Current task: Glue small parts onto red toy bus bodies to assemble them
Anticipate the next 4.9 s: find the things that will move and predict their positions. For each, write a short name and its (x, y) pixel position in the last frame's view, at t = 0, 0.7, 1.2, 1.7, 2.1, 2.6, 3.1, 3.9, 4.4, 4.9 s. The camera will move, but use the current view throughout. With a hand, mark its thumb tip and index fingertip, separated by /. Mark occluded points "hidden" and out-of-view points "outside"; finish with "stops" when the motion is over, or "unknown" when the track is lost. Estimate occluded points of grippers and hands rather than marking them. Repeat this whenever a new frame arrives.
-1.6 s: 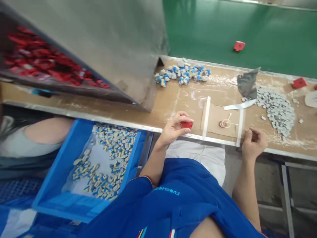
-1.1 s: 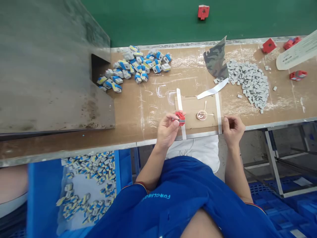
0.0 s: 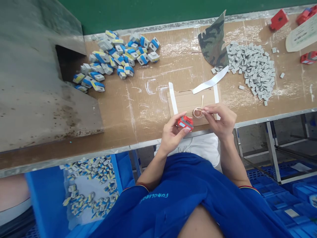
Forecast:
red toy bus body: (185, 124) (186, 122) (185, 122) (185, 122) (183, 122) (183, 122) (184, 123) (187, 125) (185, 125) (191, 133)
cotton swab: (203, 110) (200, 118) (197, 120) (196, 121) (201, 114) (205, 114) stops
small gray plastic piece: hidden hidden hidden hidden hidden hidden (240, 79) (192, 127) (190, 127) (195, 137)
left hand: (189, 129)/(188, 114) (188, 123)/(187, 113) (189, 124)/(188, 114) (187, 124)/(185, 112) (185, 122)/(185, 113) (184, 124)/(184, 115) (186, 128)/(186, 117) (190, 134)/(190, 119) (189, 132)/(189, 119) (192, 141)/(197, 128)
right hand: (203, 112)/(203, 112) (202, 120)/(206, 118) (196, 122)/(196, 121) (199, 123)/(199, 121) (202, 115)/(201, 113) (233, 75)/(233, 72) (235, 85)/(234, 85) (193, 127)/(192, 130) (191, 129)/(189, 132) (193, 137)/(197, 140)

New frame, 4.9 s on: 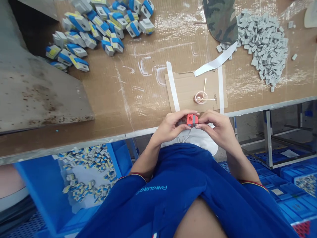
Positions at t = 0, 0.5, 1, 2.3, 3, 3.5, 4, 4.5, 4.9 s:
left hand: (193, 129)/(199, 115) (192, 129)/(197, 119) (193, 129)/(198, 115) (192, 127)/(194, 116) (191, 127)/(196, 115) (190, 128)/(199, 117) (190, 130)/(199, 120) (196, 130)/(198, 116) (195, 125)/(194, 109)
right hand: (195, 125)/(198, 128) (191, 124)/(197, 129) (197, 127)/(197, 130) (194, 127)/(197, 133) (194, 129)/(199, 135) (195, 130)/(199, 137) (194, 132)/(198, 140) (202, 125)/(203, 129) (209, 101)/(207, 98)

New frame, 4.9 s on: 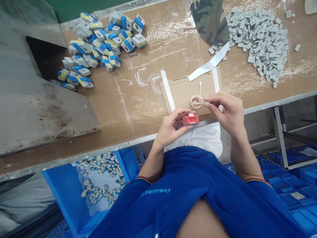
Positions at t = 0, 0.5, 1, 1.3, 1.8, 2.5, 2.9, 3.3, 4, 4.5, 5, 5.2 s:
red toy bus body: (191, 120) (189, 120) (190, 119) (189, 119) (190, 119) (190, 119) (190, 120) (190, 121) (187, 121) (173, 121) stops
cotton swab: (201, 103) (199, 97) (208, 98) (204, 110) (199, 115) (197, 117) (198, 119) (197, 121) (198, 105) (173, 76) (153, 53) (150, 53)
left hand: (193, 130)/(191, 113) (192, 129)/(191, 113) (192, 128)/(191, 112) (193, 127)/(191, 112) (193, 128)/(192, 112) (193, 128)/(192, 113) (194, 128)/(193, 115) (192, 127)/(193, 115) (191, 128)/(189, 114) (177, 130)/(176, 116) stops
right hand: (205, 104)/(203, 102) (201, 97)/(201, 100) (213, 96)/(216, 96) (207, 110)/(210, 106) (200, 116)/(201, 112) (198, 118)/(197, 119) (201, 120)/(199, 121) (199, 121)/(197, 122) (202, 104)/(202, 93) (147, 44)/(138, 38) (146, 39)/(142, 39) (149, 46)/(150, 52)

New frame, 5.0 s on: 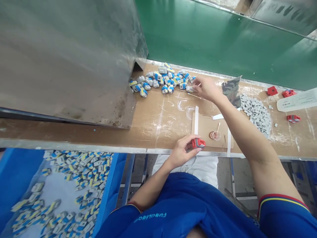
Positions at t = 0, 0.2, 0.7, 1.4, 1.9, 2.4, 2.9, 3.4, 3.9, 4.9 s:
cotton swab: (195, 96) (194, 95) (205, 106) (228, 128) (222, 135) stops
camouflage cloth scrap with white back: (232, 91) (232, 91) (232, 91) (232, 91) (232, 91) (230, 90) (223, 84) (199, 94) (211, 97) (216, 83)
right hand: (195, 89)/(191, 87) (194, 92)/(193, 94) (188, 94)/(188, 94) (235, 126)/(236, 126) (228, 137)/(227, 126) (236, 102)/(232, 98) (221, 87)/(218, 88) (202, 100)/(195, 101) (215, 95)/(218, 101) (219, 78)/(212, 78)

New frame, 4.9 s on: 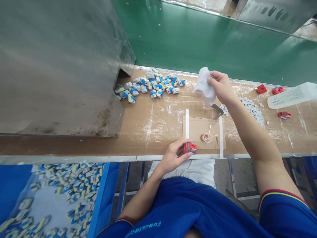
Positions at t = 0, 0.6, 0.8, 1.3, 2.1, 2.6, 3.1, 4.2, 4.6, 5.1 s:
red toy bus body: (190, 148) (190, 148) (189, 147) (189, 148) (190, 148) (188, 146) (189, 152) (199, 153) (197, 151) (195, 152)
blue, yellow and gray toy part: (176, 91) (176, 91) (176, 91) (176, 91) (176, 91) (176, 91) hidden (216, 154) (206, 153) (203, 153)
camouflage cloth scrap with white back: (205, 85) (199, 97) (193, 96) (193, 102) (218, 88) stops
left hand: (192, 154)/(193, 143) (192, 154)/(193, 143) (192, 154)/(193, 143) (192, 153)/(192, 143) (192, 155)/(193, 143) (191, 154)/(191, 142) (189, 158)/(193, 143) (200, 161)/(200, 147) stops
right hand: (207, 80)/(200, 79) (202, 105)/(192, 102) (197, 105)/(188, 103) (198, 106)/(189, 104) (225, 87)/(224, 83) (180, 96)/(176, 90) (218, 114)/(218, 114) (216, 157)/(214, 146) (205, 158)/(206, 149) (201, 155)/(201, 153)

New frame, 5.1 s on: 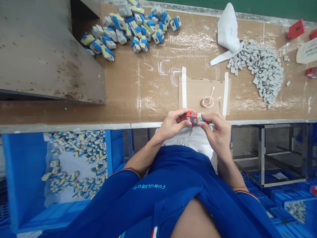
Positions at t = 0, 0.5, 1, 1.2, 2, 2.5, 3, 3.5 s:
red toy bus body: (192, 118) (191, 117) (199, 126) (199, 125) (182, 143) (173, 153) (190, 143) (193, 139)
blue, yellow and gray toy part: (200, 118) (198, 113) (202, 116) (203, 115) (180, 136) (176, 147) (192, 136) (193, 132)
left hand: (195, 125)/(196, 114) (195, 118)/(194, 110) (198, 135)/(200, 111) (199, 135)/(201, 112) (181, 153)/(177, 123) (166, 157)/(175, 130) (191, 145)/(191, 131) (193, 139)/(191, 128)
right hand: (198, 121)/(198, 119) (195, 122)/(200, 106) (195, 129)/(204, 111) (199, 132)/(204, 112) (182, 151)/(181, 126) (168, 165)/(172, 137) (190, 145)/(193, 131) (194, 139)/(195, 128)

